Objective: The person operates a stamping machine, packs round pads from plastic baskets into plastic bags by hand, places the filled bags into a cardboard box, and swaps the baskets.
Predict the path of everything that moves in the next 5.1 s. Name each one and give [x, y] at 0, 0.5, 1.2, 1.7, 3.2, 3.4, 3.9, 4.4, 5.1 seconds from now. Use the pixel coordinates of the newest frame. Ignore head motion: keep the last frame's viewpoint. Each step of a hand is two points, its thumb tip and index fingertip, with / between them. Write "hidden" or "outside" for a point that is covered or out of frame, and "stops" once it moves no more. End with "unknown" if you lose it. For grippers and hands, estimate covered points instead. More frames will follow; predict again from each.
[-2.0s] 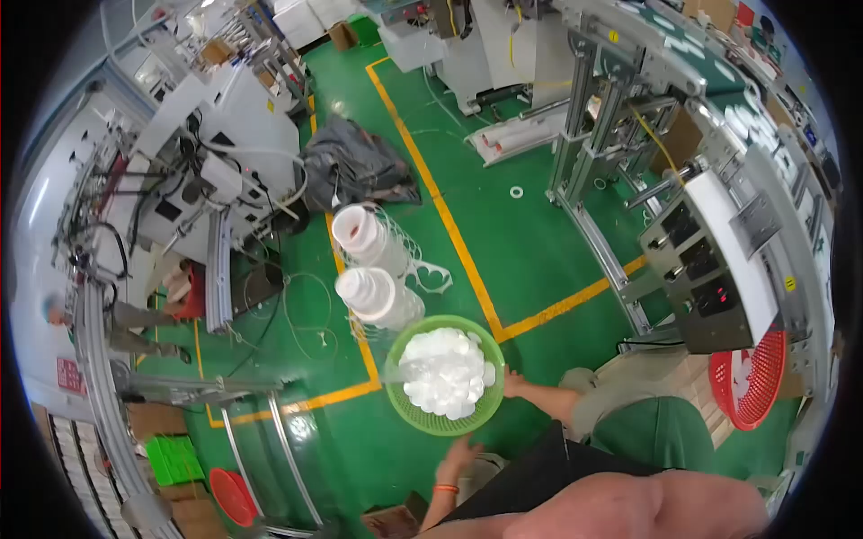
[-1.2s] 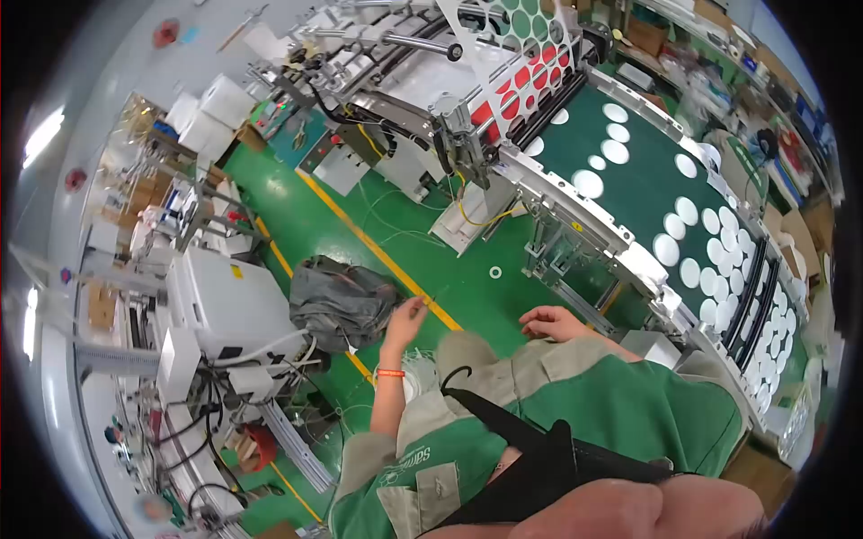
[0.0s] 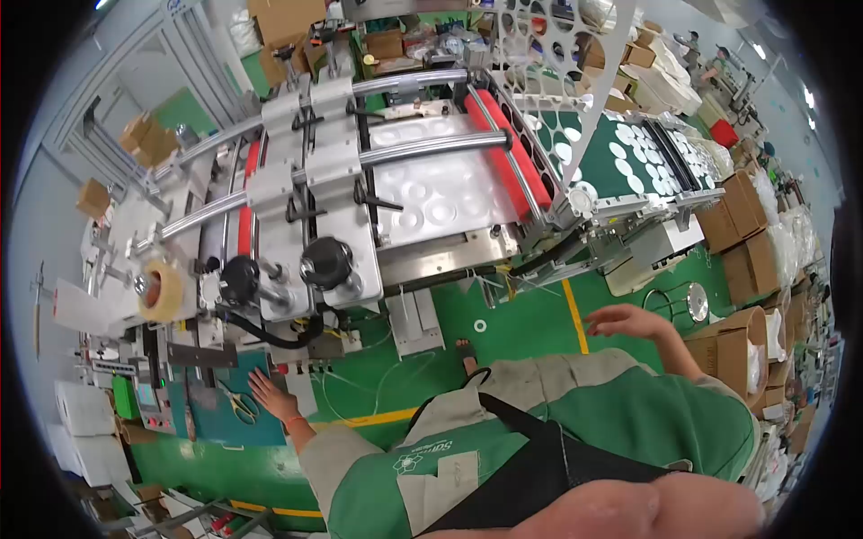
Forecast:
left hand: [277, 394]/[254, 369] [295, 397]/[253, 369] unknown
right hand: [601, 329]/[590, 321] [626, 128]/[618, 121] [591, 41]/[589, 32] [598, 16]/[601, 12] [533, 40]/[530, 29] [538, 49]/[539, 47] [534, 49]/[525, 64] [564, 107]/[571, 97] unknown

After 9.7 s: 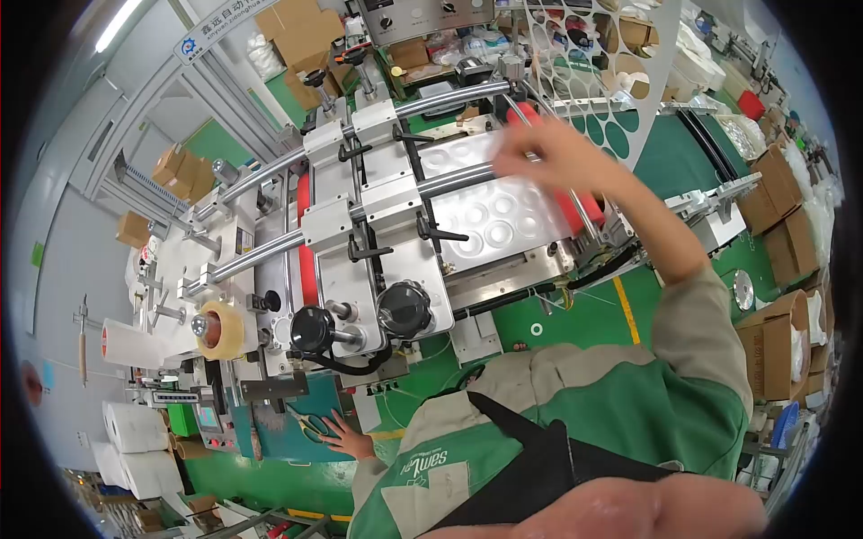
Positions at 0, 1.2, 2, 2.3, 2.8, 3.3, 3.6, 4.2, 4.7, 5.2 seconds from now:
left hand: [352, 442]/[331, 412] [355, 438]/[331, 411] [349, 409]/[326, 405] [348, 407]/[322, 398] [347, 408]/[318, 396] [346, 411]/[321, 396] [347, 411]/[321, 397] [372, 407]/[357, 397] [637, 318]/[628, 310] [691, 281]/[688, 283]
right hand: [501, 168]/[499, 161] [325, 35]/[327, 22] [736, 240]/[731, 231] [724, 232]/[720, 221] [694, 200]/[688, 191] [690, 208]/[684, 198] [707, 216]/[701, 206] [762, 308]/[762, 300] [754, 312]/[751, 308] [737, 308]/[735, 310]

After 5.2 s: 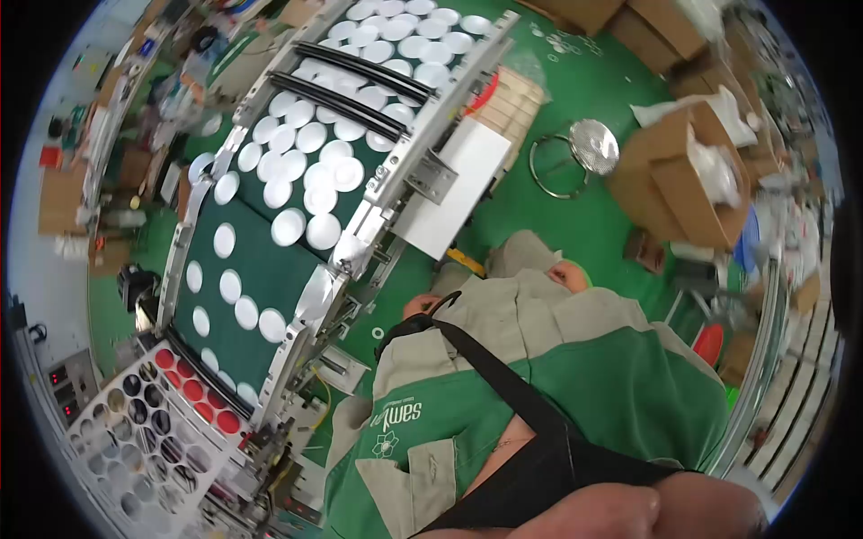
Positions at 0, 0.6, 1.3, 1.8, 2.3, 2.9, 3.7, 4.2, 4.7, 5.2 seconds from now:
green plastic basket: outside outside outside outside [542, 312] [538, 317] [588, 225] stops
clear plastic bag: hidden hidden [541, 332] [541, 332] [541, 332] [541, 332] [522, 289] [528, 264] [534, 430] [499, 370]
pile of white round pads: [543, 304] [543, 304] [543, 304] [543, 304] [543, 304] [546, 311] [606, 218] [598, 213] stops
left hand: [438, 301]/[439, 299] [577, 302]/[574, 305] [610, 230]/[600, 231] [640, 175]/[637, 176] [606, 220]/[600, 224] [623, 230]/[617, 239] [611, 204]/[607, 214] [643, 210]/[644, 214] [691, 333]/[690, 338] [605, 322]/[607, 324]
right hand: [549, 276]/[550, 275] [571, 163]/[574, 161] [551, 242]/[547, 245] [558, 262]/[555, 260] [544, 276]/[539, 272] [540, 285]/[534, 284] [608, 160]/[600, 163] [621, 180]/[620, 188] [689, 283]/[697, 280] [551, 308]/[546, 310]

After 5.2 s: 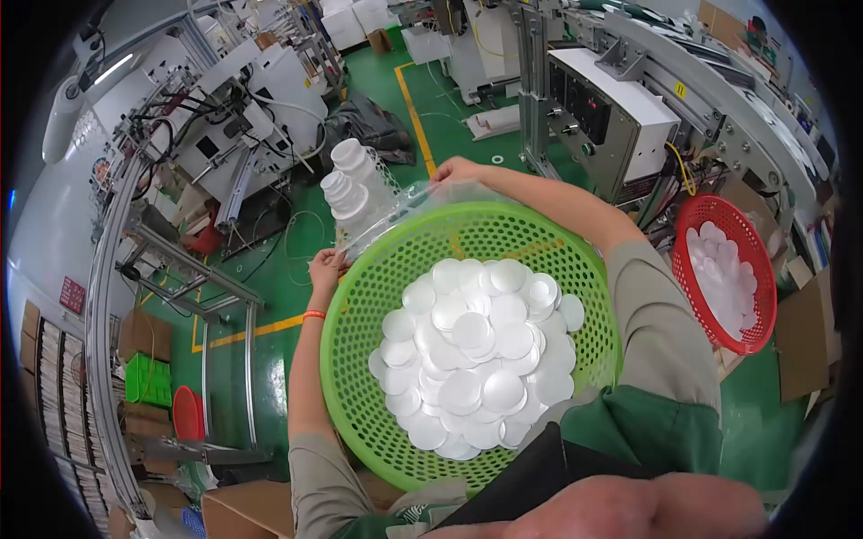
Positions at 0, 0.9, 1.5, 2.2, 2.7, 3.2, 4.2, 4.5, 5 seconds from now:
green plastic basket: [469, 346] [470, 346] [472, 348] [500, 411] [512, 418] [519, 423] [548, 412] [544, 416] [535, 419]
clear plastic bag: [394, 212] [392, 213] [393, 215] [437, 282] [461, 340] [461, 352] [495, 325] [479, 340] [469, 356]
pile of white round pads: [475, 356] [474, 350] [475, 352] [485, 397] [491, 399] [473, 387] [502, 358] [494, 368] [484, 377]
left hand: [342, 252]/[337, 254] [338, 242]/[351, 240] [339, 269]/[344, 257] [383, 332]/[388, 327] [398, 361]/[407, 357] [398, 359]/[407, 358] [423, 348]/[427, 346] [418, 359]/[421, 357] [403, 357]/[417, 354]
right hand: [432, 188]/[433, 189] [449, 177]/[440, 184] [488, 196]/[465, 191] [470, 267]/[469, 272] [469, 305]/[468, 310] [470, 313]/[468, 317] [483, 290]/[478, 291] [473, 302]/[474, 305] [485, 316]/[483, 321]

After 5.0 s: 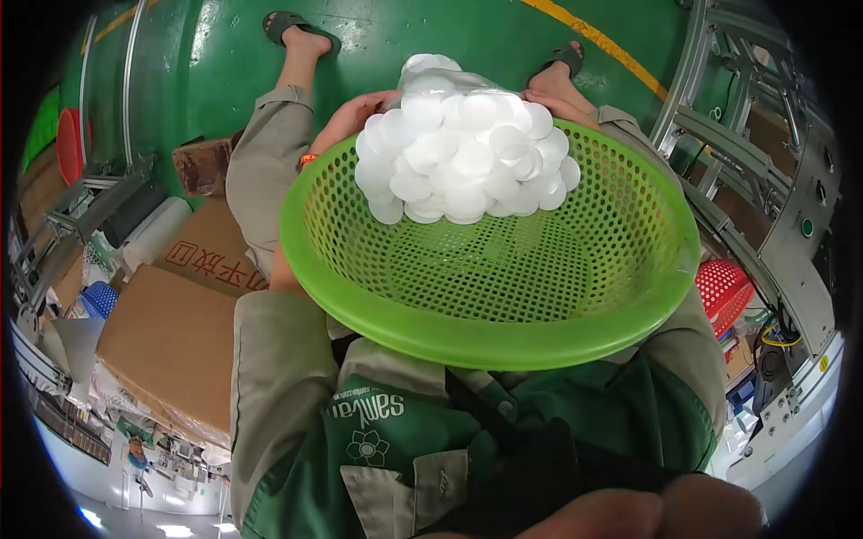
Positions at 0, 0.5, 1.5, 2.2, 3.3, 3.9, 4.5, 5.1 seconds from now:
green plastic basket: [489, 244] [498, 252] [514, 255] [518, 250] [571, 165] [620, 255] [636, 260] [636, 260]
clear plastic bag: [442, 77] [453, 84] [459, 91] [455, 98] [397, 171] outside outside outside
pile of white round pads: [465, 151] [473, 150] [476, 133] [455, 111] [390, 179] outside outside [455, 512]
left hand: [380, 96]/[405, 100] [403, 117]/[407, 116] [413, 121]/[420, 121] [417, 126]/[422, 127] [412, 96]/[407, 57] unknown
right hand: [535, 103]/[525, 102] [538, 99]/[528, 100] [548, 109]/[536, 107] [539, 115]/[526, 111] [665, 306]/[660, 287] [640, 373]/[656, 355] outside unknown

